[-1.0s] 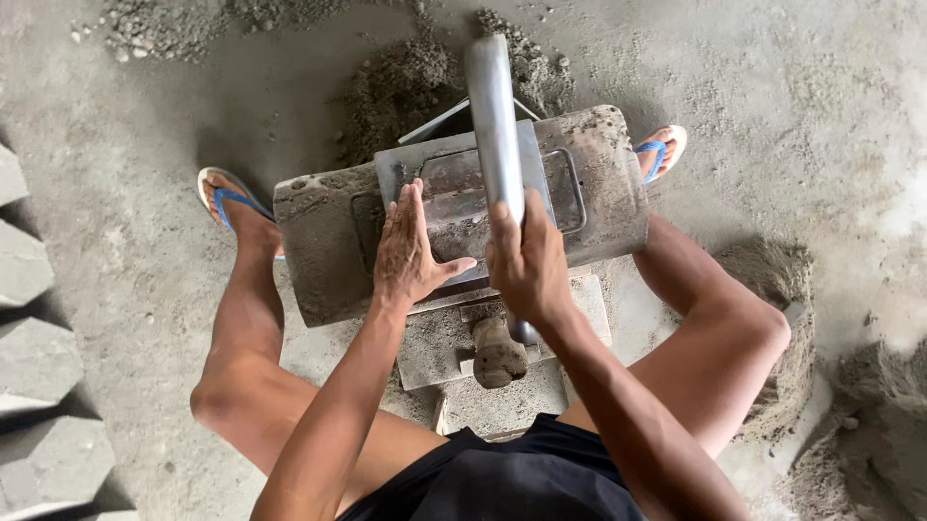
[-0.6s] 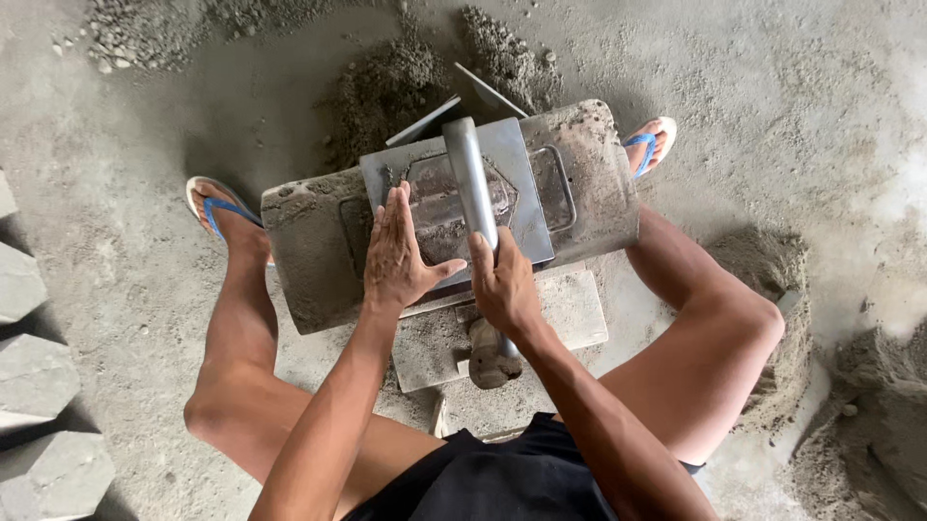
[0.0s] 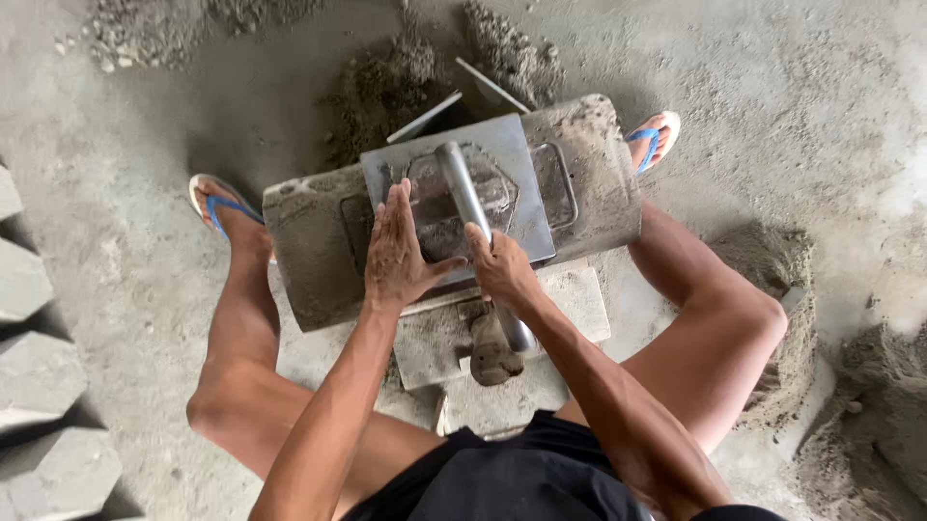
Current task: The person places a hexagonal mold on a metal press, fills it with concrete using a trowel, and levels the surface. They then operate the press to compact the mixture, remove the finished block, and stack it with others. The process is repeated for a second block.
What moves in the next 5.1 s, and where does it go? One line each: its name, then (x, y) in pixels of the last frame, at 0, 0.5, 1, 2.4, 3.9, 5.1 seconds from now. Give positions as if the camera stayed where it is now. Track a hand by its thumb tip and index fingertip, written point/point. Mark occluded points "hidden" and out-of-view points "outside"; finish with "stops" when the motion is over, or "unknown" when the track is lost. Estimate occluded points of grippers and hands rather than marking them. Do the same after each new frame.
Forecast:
steel pipe: (482, 243) (482, 248) (629, 187) (636, 172) stops
square metal mold with handles: (458, 207) (458, 207) (458, 207) (458, 199) (499, 337) (499, 337)
hexagonal press plate with handle: (458, 203) (458, 203) (458, 203) (454, 191) (513, 368) (281, 241)
left hand: (472, 266)/(404, 189) (472, 261)/(406, 187) (345, 190)/(343, 189) (342, 172)/(352, 200) (528, 379)/(502, 341) (297, 229)/(264, 234)
right hand: (473, 228)/(474, 261) (473, 236)/(476, 269) (607, 169)/(624, 191) (538, 132)/(533, 136) (579, 372)/(570, 342) (376, 314)/(350, 308)

